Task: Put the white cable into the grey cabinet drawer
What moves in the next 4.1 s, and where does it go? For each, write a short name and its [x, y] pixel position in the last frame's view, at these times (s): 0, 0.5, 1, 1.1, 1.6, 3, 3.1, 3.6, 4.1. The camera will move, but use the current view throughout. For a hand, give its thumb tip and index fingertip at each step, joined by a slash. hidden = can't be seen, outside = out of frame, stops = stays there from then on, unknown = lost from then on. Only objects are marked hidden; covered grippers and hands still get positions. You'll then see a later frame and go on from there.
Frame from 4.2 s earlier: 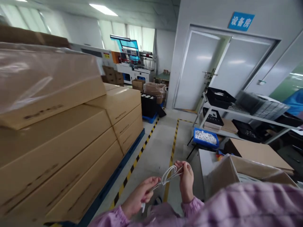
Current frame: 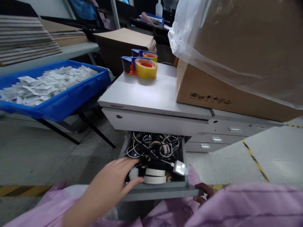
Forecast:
tangle of black and white cables: [155, 146] [160, 146] [160, 148] [160, 148] [156, 151] [157, 152] [158, 150] [152, 153] [157, 148]
white charger plug: [179, 168] [179, 168] [179, 168] [179, 168] [179, 168] hidden hidden hidden [176, 174]
left hand: [151, 171]/[150, 158] [158, 154]/[163, 143] [144, 158]/[153, 149] [143, 165]/[153, 152] [148, 180]/[153, 158] [150, 181]/[152, 148] [157, 182]/[158, 149] [133, 172]/[139, 151] [153, 164]/[143, 139]

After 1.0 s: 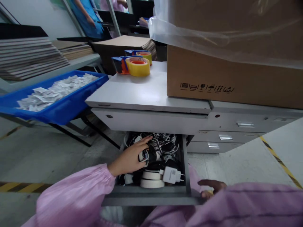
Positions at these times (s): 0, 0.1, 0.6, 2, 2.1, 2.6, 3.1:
tangle of black and white cables: [157, 149] [157, 149] [153, 152] [154, 152] [155, 150] [148, 154] [154, 148]
left hand: [141, 159]/[151, 149] [140, 166]/[152, 153] [145, 182]/[152, 159] [146, 184]/[150, 149] [153, 186]/[156, 150] [129, 174]/[137, 152] [150, 165]/[142, 139]
right hand: [195, 185]/[192, 180] [190, 175]/[187, 168] [166, 166]/[166, 148] [169, 148]/[171, 140] [171, 147]/[172, 140] [169, 149]/[168, 138] [185, 172]/[187, 170]

